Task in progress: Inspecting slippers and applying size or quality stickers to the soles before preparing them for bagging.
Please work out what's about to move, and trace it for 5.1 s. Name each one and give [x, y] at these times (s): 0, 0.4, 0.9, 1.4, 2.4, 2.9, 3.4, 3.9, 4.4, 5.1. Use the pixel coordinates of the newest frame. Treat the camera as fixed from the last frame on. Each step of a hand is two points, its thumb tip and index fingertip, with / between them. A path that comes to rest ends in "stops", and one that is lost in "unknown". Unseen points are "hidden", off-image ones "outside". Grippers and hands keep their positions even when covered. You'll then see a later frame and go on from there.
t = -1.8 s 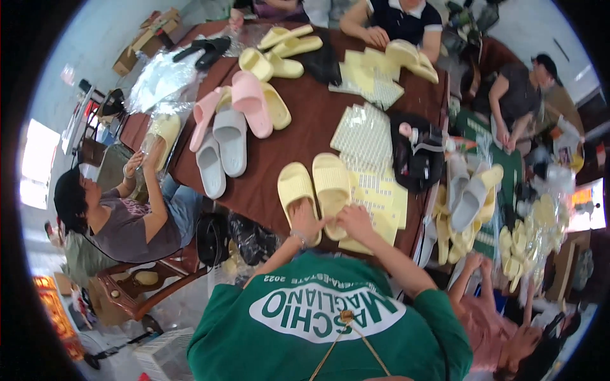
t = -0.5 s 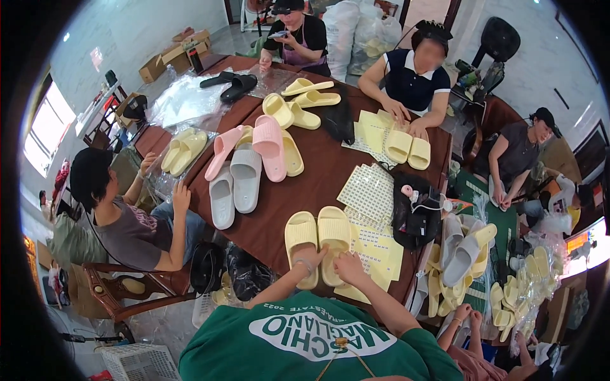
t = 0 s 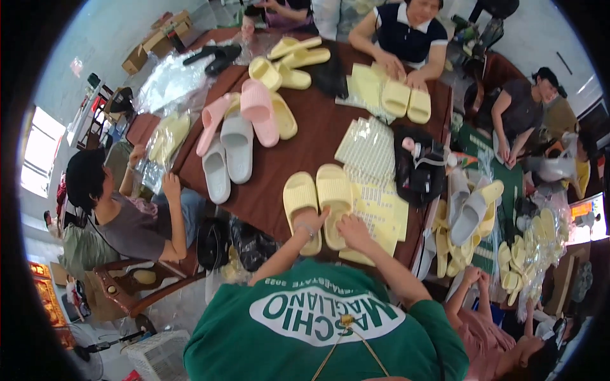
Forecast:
left hand: [329, 208]/[313, 219] [330, 203]/[313, 214] [327, 204]/[310, 217] [329, 204]/[308, 208] [327, 203]/[308, 210] [329, 204]/[310, 210] [325, 201]/[308, 202] [326, 203]/[310, 209] stops
right hand: [341, 233]/[341, 227] [343, 230]/[344, 225] [359, 232]/[361, 227] [431, 233]/[432, 235] [430, 233]/[432, 232] [385, 233]/[387, 229] [377, 219]/[377, 213] [369, 202]/[371, 199] stops

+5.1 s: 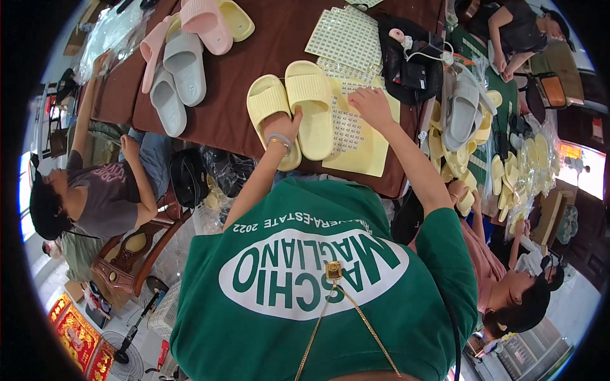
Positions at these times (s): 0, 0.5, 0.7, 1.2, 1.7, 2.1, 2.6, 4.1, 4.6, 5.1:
right hand: [351, 103]/[352, 100] [350, 103]/[352, 101] [351, 102]/[353, 100] [350, 103]/[352, 100] [351, 103]/[353, 99] [351, 104]/[353, 99] [353, 103]/[353, 100] [353, 101]/[355, 97] [354, 103]/[355, 100] [326, 137]/[324, 132]

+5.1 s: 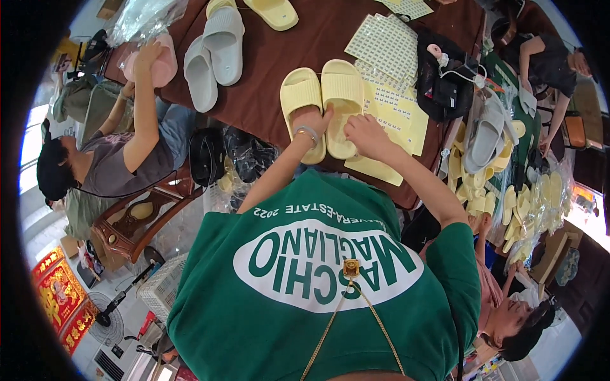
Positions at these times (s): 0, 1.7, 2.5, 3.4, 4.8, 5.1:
right hand: [352, 138]/[351, 133] [330, 134]/[330, 128] [333, 132]/[333, 127] unknown

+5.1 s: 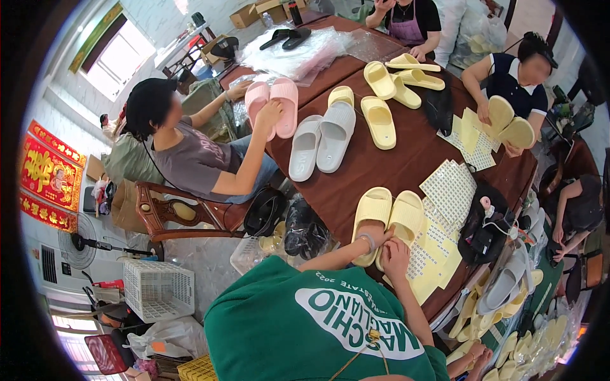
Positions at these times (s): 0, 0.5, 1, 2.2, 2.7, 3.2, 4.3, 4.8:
right hand: [385, 248]/[388, 244] [385, 248]/[387, 244] [385, 247]/[387, 244] [385, 248]/[388, 244] [385, 248]/[387, 244] [385, 248]/[388, 244] [387, 276]/[385, 266] [388, 275]/[389, 266]

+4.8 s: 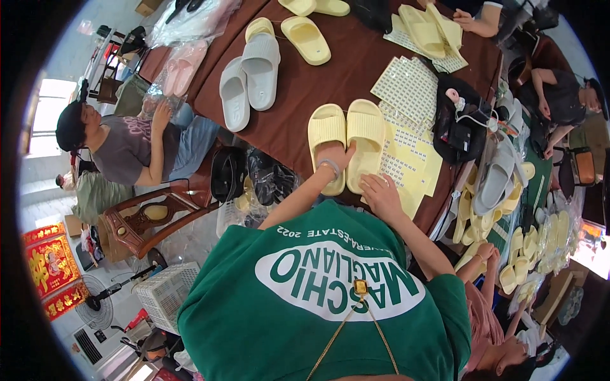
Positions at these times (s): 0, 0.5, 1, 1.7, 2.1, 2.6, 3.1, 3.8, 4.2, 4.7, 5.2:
right hand: [366, 196]/[363, 186] [366, 197]/[360, 181] [367, 198]/[361, 181] [367, 198]/[361, 183] [368, 196]/[362, 183] [365, 198]/[360, 184] [365, 198]/[361, 183] [365, 198]/[360, 184] [367, 197]/[362, 185] [363, 178]/[362, 175] [364, 175]/[364, 170]

